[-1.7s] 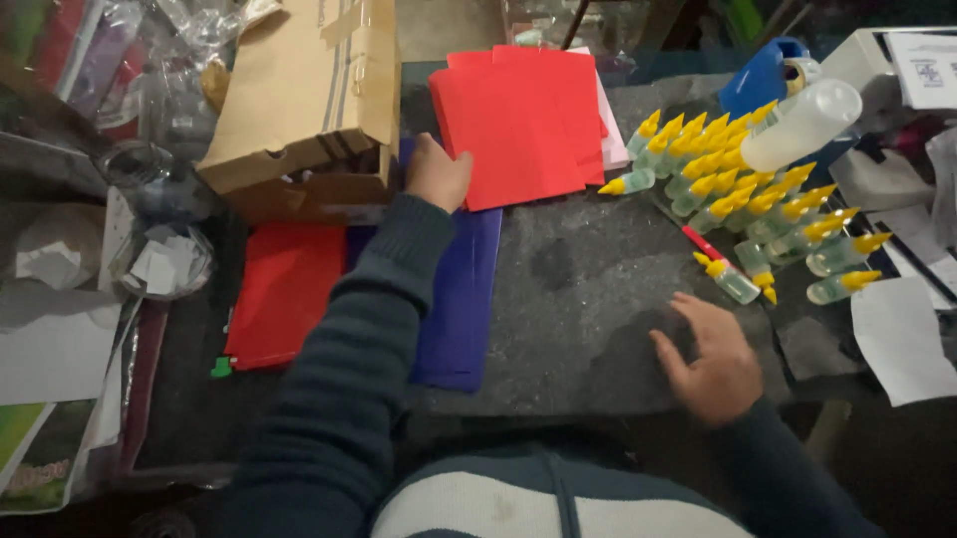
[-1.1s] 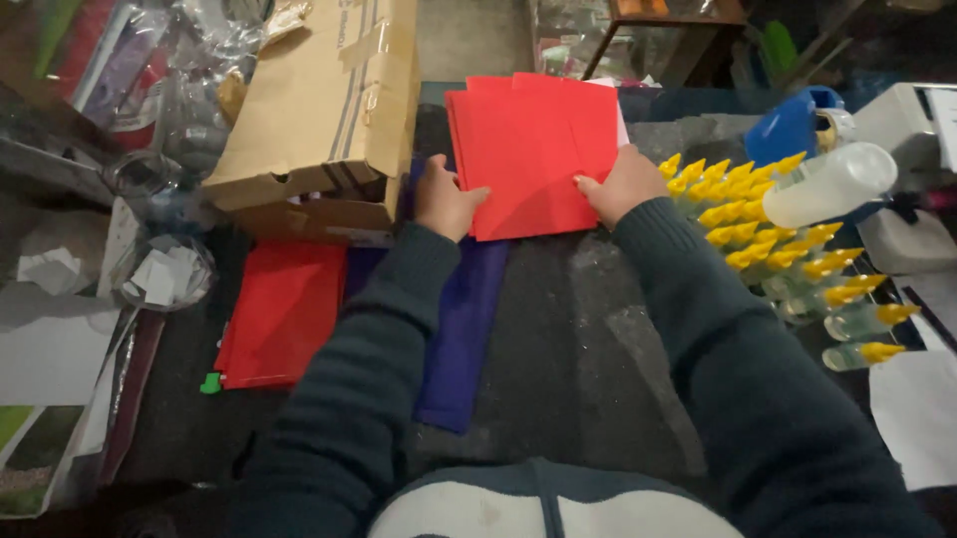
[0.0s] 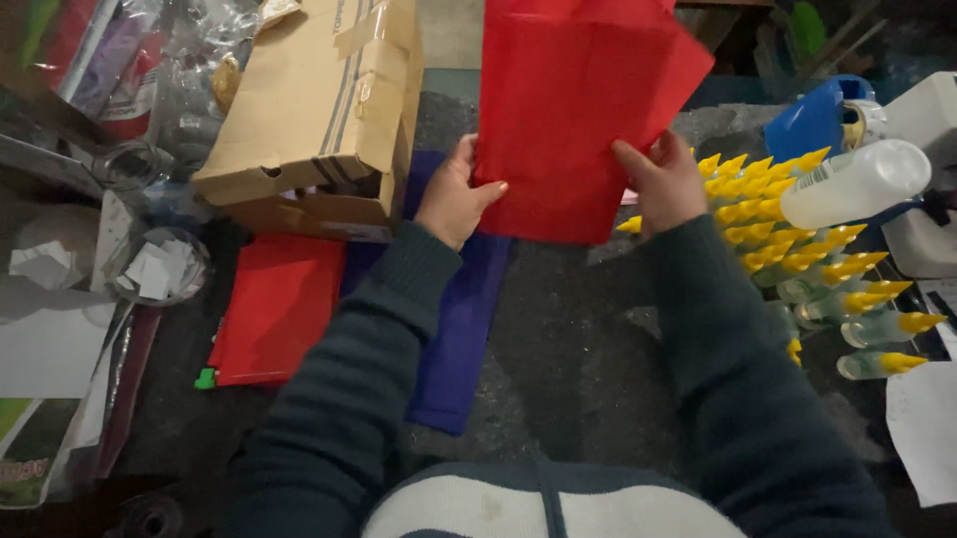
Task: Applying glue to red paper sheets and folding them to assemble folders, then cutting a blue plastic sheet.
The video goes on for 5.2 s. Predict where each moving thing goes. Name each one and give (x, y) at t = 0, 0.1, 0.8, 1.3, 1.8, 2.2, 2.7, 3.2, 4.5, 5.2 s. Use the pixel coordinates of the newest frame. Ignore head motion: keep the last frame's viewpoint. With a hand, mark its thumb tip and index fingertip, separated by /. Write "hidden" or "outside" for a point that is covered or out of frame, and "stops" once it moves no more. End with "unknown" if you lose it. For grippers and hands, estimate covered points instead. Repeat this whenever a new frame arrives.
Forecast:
stack of large red paper sheets: (571, 120) (578, 114) (625, 161) (646, 180) (656, 163) (575, 154) (654, 169) (631, 187) (648, 188) (606, 250)
left hand: (506, 187)/(503, 137) (508, 189)/(507, 138) (548, 208)/(555, 182) (539, 172)/(562, 170) (527, 159)/(540, 144) (514, 159)/(510, 119) (529, 172)/(533, 140) (557, 177)/(542, 145) (551, 222)/(565, 195) (542, 285)/(535, 261)
right hand: (620, 147)/(634, 132) (643, 140)/(656, 116) (702, 186)/(726, 138) (743, 180)/(756, 143) (794, 175)/(806, 135) (892, 181)/(910, 137) (920, 188)/(938, 136) (698, 212)/(717, 160) (673, 206)/(686, 171) (663, 241)/(682, 202)

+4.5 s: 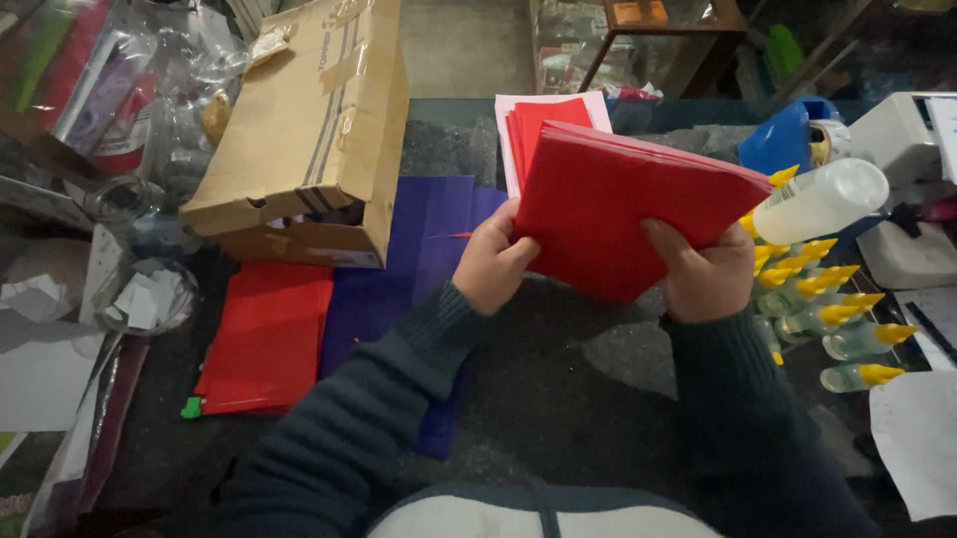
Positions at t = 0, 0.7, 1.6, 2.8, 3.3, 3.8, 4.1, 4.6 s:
stack of large red paper sheets: (625, 209) (587, 270) (648, 337) (555, 147) (542, 166) (526, 173) stops
thin red paper strip: (458, 236) (458, 236) (458, 236) (355, 473) (313, 433) (447, 378) (493, 346) (637, 302)
left hand: (534, 242)/(547, 215) (526, 306)/(520, 282) (497, 331)/(490, 312) (345, 458)/(357, 438) (263, 430)/(273, 409) (389, 398)/(399, 378) (442, 377)/(452, 360) (455, 392)/(444, 350)
right hand: (650, 226)/(661, 192) (644, 260)/(662, 220) (697, 344)/(740, 282) (585, 118)/(595, 86) (558, 141)/(576, 111) (424, 438)/(401, 384) (480, 377)/(473, 374) (634, 320)/(634, 300)

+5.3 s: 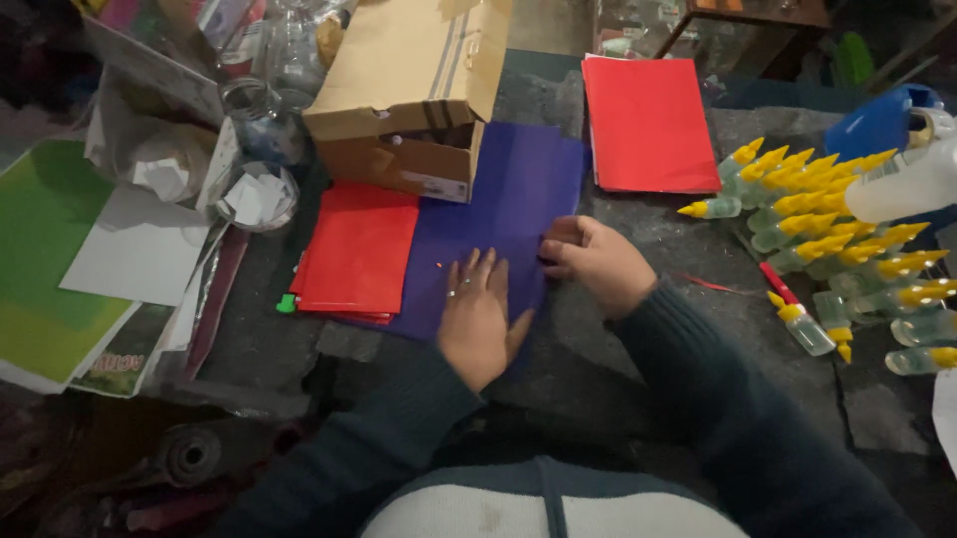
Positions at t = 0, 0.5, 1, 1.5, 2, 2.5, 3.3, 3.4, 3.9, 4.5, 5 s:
glossy blue sheet: (481, 236) (485, 228) (517, 241) (649, 219) (755, 184) (743, 200) (656, 251) (657, 259) (659, 316) (648, 316) (676, 283)
left hand: (528, 312)/(501, 259) (531, 306)/(492, 245) (513, 188)/(499, 153) (511, 215)/(504, 182) (556, 243)/(550, 216) (609, 217)/(610, 222) (552, 244)/(570, 237) (557, 255)/(575, 245) (567, 329)/(578, 316) (556, 330)/(569, 311) (576, 312)/(588, 290)
right hand: (553, 244)/(547, 227) (516, 237)/(524, 247) (532, 218)/(537, 229) (722, 198)/(704, 205) (872, 255)/(868, 226) (815, 252)/(812, 249) (713, 336)/(721, 295) (718, 343)/(728, 302) (750, 350)/(758, 328) (775, 306)/(782, 302) outside

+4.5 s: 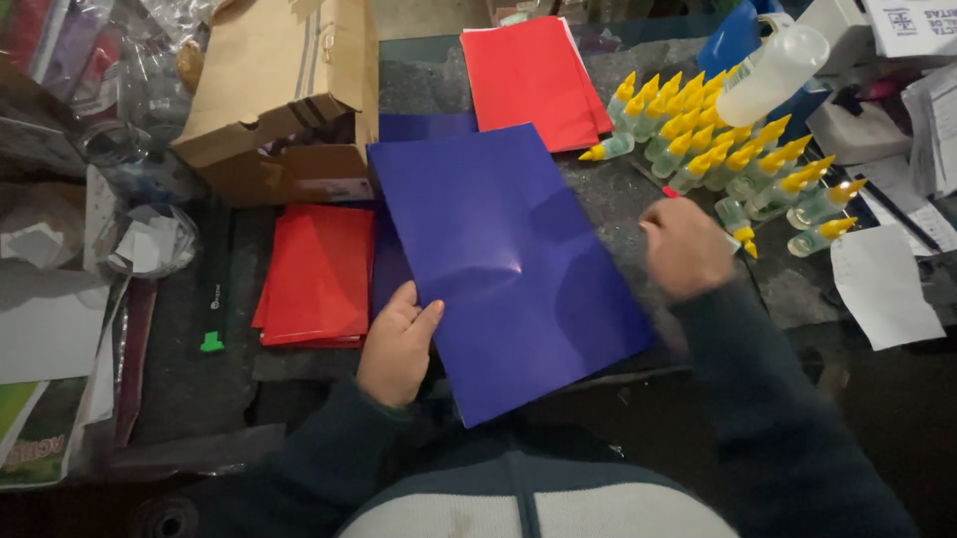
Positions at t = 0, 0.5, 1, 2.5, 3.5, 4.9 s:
glossy blue sheet: (502, 266) (510, 228) (498, 218) (502, 243) (520, 252) (531, 225)
small glue bottle with yellow cap: (609, 148) (609, 148) (609, 148) (640, 116) (627, 112) (627, 112)
small glue bottle with yellow cap: (705, 238) (705, 238) (705, 238) (705, 238) (705, 238) (731, 186)
left hand: (440, 303)/(452, 281) (449, 280)/(459, 256) (471, 277)/(468, 253) (464, 313)/(463, 285) (483, 306)/(481, 275) (466, 252)/(449, 221)
right hand: (644, 228)/(650, 223) (902, 352)/(903, 363) (735, 279)/(746, 269) (650, 108)/(650, 86) (636, 280)/(650, 257) (733, 176)/(740, 160)

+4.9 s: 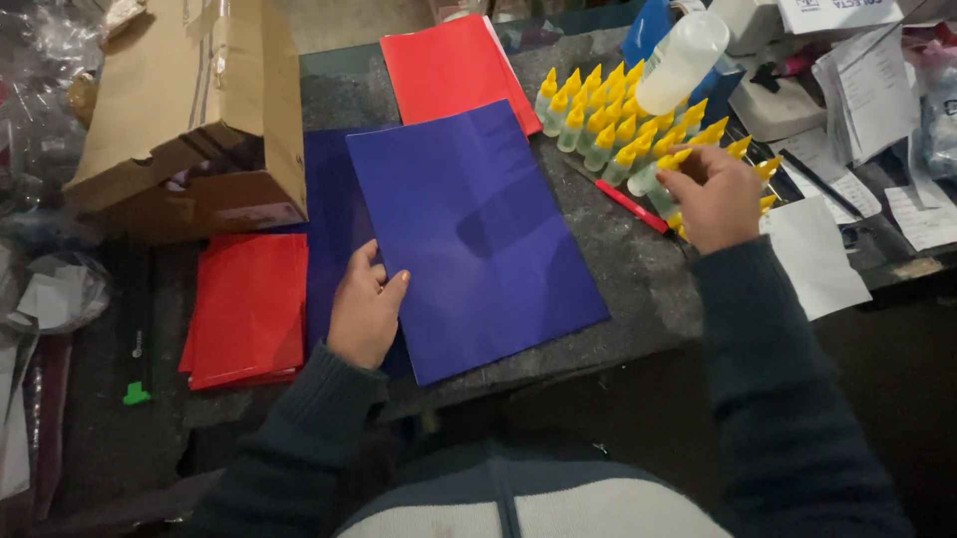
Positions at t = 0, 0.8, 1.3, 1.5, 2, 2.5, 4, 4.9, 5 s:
small glue bottle with yellow cap: (668, 179) (645, 174) stops
red-handled knife: (610, 191) (610, 191) (610, 191) (610, 191) (612, 196) (620, 213) (624, 258) stops
left hand: (406, 274)/(387, 243) (402, 279)/(385, 246) (405, 281)/(388, 247) (406, 283)/(389, 248) (407, 283)/(390, 249) (405, 284)/(383, 232) (491, 369)/(458, 326) (464, 321)/(456, 318) (464, 320)/(457, 319)
right hand: (664, 173)/(670, 156) (722, 197)/(735, 194) (674, 239)/(693, 228) (678, 217)/(694, 213) (634, 232)/(643, 217) (640, 242)/(646, 231) (614, 298)/(609, 282) (606, 308)/(606, 273) (602, 310)/(603, 273)

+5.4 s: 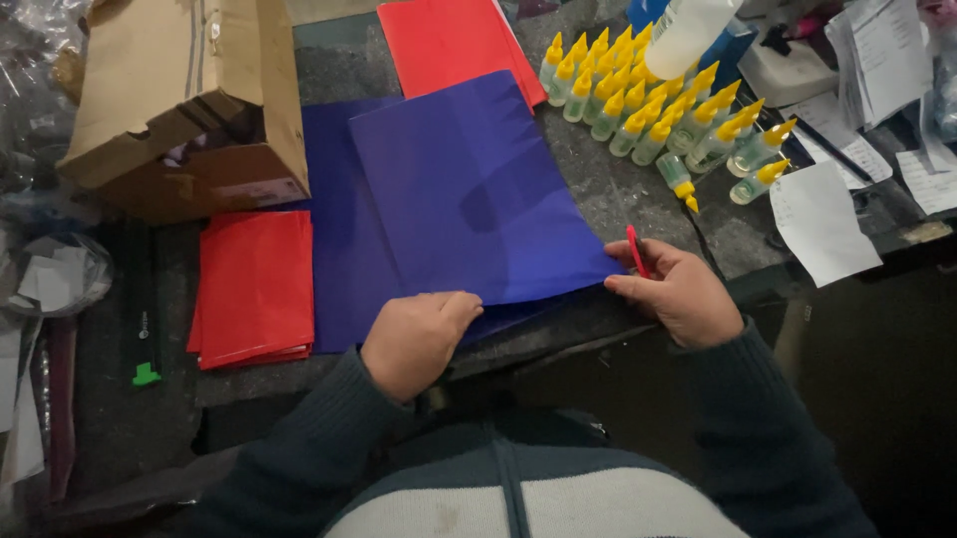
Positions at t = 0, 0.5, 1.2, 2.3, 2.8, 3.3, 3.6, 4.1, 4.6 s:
glossy blue sheet: (476, 202) (484, 218) (499, 235) (571, 162) (572, 161) (499, 208) (490, 224) (492, 233) (486, 239)
red-handled knife: (631, 235) (642, 243) (604, 166) (748, 176) (737, 230) (586, 288) (625, 250) (661, 214) (660, 215)
left hand: (477, 315)/(470, 310) (476, 345)/(480, 329) (414, 366)/(426, 350) (366, 320)/(441, 296) (412, 246)/(425, 224) (379, 194)/(395, 192) (386, 220)/(390, 203) (377, 219)/(388, 209) (376, 223)/(381, 201)
right hand: (611, 284)/(607, 250) (621, 277)/(618, 253) (572, 212)/(573, 207) (658, 198)/(658, 161) (658, 239)/(664, 208) (572, 314)/(567, 298) (617, 289)/(609, 276) (653, 248)/(649, 237) (652, 250)/(649, 238)

